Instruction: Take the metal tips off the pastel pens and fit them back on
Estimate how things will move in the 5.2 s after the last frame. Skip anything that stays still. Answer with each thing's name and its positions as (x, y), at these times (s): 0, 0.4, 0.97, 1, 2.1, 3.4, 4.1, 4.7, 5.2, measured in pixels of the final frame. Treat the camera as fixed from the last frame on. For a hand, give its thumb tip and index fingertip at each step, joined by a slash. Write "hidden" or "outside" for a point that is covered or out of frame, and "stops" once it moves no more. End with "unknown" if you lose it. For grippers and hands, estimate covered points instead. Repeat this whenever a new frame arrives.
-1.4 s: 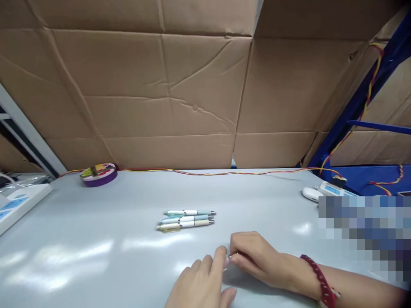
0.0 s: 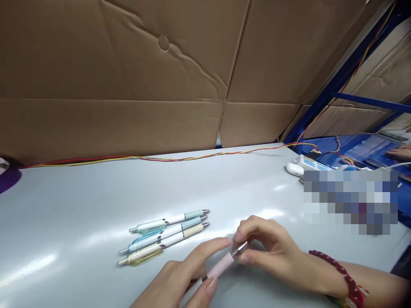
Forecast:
pink pen: (209, 275) (199, 273) (185, 268) (185, 269) (189, 291) (172, 299) (164, 246) stops
pale yellow pen: (166, 243) (166, 243) (166, 243) (166, 243) (166, 243) (166, 243) (215, 243) (191, 307) (180, 296)
conical metal pen tip: (240, 250) (247, 256) (239, 217) (239, 216) (237, 222) stops
right hand: (238, 259)/(235, 250) (244, 259)/(249, 252) (243, 221)/(235, 221) (243, 220)/(236, 221) (235, 269)/(233, 270) (217, 232)/(213, 229) (242, 192)/(262, 221) (220, 286)/(238, 297) (206, 257)/(223, 272)

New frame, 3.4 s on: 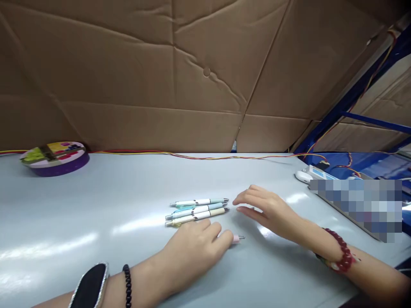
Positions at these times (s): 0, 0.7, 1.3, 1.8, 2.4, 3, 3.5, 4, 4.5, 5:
pink pen: (212, 242) (203, 210) stops
pale yellow pen: (198, 216) (242, 209) (228, 242) (217, 243) (216, 240) (217, 240) (217, 238) (200, 230) (203, 221) (201, 220)
light blue pen: (197, 210) (197, 210) (197, 210) (197, 210) (197, 210) (197, 210) (197, 210) (197, 210) (197, 210) (200, 194)
conical metal pen tip: (227, 210) hidden hidden hidden (236, 224) (238, 228) (241, 222) (248, 208) (253, 196) (253, 196)
conical metal pen tip: (225, 204) (225, 204) (225, 204) (225, 204) (225, 204) (225, 204) (225, 204) (225, 204) (225, 204) (235, 219)
left hand: (230, 239)/(218, 246) (243, 269)/(252, 270) (239, 241)/(235, 251) (227, 228)/(224, 252) (225, 226)/(224, 246) (229, 228)/(226, 248) (227, 224)/(232, 225) (215, 233)/(222, 230) (216, 228)/(226, 227) outside
right hand: (241, 208)/(235, 208) (262, 179)/(276, 203) (248, 231)/(257, 249) (233, 223)/(244, 238) (235, 231)/(240, 232) (238, 235)/(243, 237) (242, 225)/(242, 225) (245, 194)/(262, 206) (241, 183)/(240, 184) (224, 195)/(228, 201)

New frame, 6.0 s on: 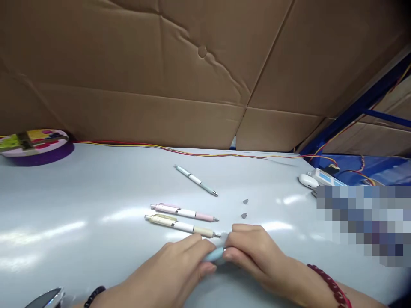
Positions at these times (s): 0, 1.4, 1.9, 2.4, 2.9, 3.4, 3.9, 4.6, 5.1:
light blue pen: (191, 264) (185, 259) (189, 250) (190, 251) (183, 231) (177, 222) stops
mint green pen: (196, 181) (196, 181) (196, 181) (196, 181) (196, 181) (237, 231) (240, 231) (194, 288) (186, 274)
conical metal pen tip: (226, 251) (261, 193) (251, 203) stops
conical metal pen tip: (215, 194) (215, 194) (215, 194) (215, 194) (215, 194) hidden hidden (225, 271) (223, 258)
left hand: (209, 260)/(214, 262) (202, 259)/(227, 258) (203, 253)/(213, 253) (208, 257)/(214, 256) (195, 233)/(204, 234) (205, 285)/(211, 289) (153, 284)/(179, 254) (211, 285)/(201, 287) (212, 273)/(206, 277)
right hand: (227, 252)/(229, 258) (259, 186)/(269, 207) (253, 206)/(255, 207) (227, 263)/(227, 267) (221, 193)/(220, 191) (254, 172)/(266, 198) (269, 193)/(282, 226) (227, 283)/(226, 286) (228, 264)/(228, 268)

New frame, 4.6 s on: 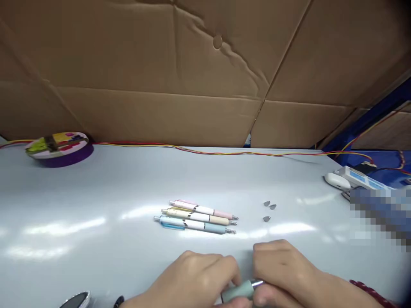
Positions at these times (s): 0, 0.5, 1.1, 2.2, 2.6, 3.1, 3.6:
mint green pen: (222, 299) (211, 282) (215, 278) (205, 272) (196, 256) (193, 234) (196, 238)
conical metal pen tip: (258, 283) (252, 268) (255, 270) (278, 218) stops
left hand: (238, 296)/(227, 297) (239, 283)/(232, 286) (241, 281)/(231, 289) (227, 270)/(241, 273) (217, 250)/(227, 252) (214, 237)/(223, 223) (210, 244)/(216, 204)
right hand: (262, 299)/(255, 297) (258, 275)/(256, 278) (259, 291)/(249, 269) (281, 221)/(278, 218) (281, 218)/(274, 218) (280, 221)/(269, 219) (283, 207)/(281, 211)

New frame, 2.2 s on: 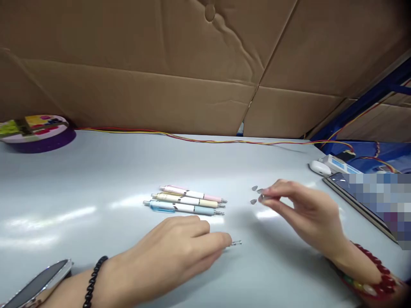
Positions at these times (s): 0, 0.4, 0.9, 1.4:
mint green pen: (191, 248) (183, 235) (180, 216) (184, 220)
left hand: (212, 246)/(225, 248) (203, 229)/(213, 230) (202, 219)/(211, 205) (198, 225)/(205, 188)
right hand: (264, 201)/(261, 199) (265, 200)/(259, 201) (264, 203)/(254, 202) (267, 190)/(265, 193)

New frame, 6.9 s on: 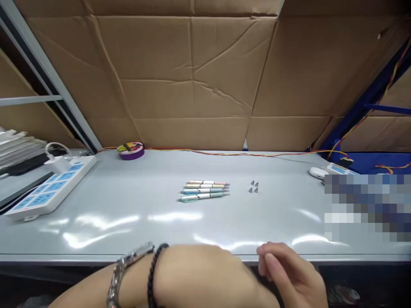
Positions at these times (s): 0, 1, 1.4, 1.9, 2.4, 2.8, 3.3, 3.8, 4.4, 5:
mint green pen: (204, 196) (207, 209) (202, 218) (208, 215) (215, 220) (214, 225) (211, 224) (211, 220) (210, 218) (213, 223)
conical metal pen tip: (250, 190) (247, 199) (251, 212) (250, 214) (244, 217) (245, 221) (242, 222) (241, 218) (240, 214) (241, 221)

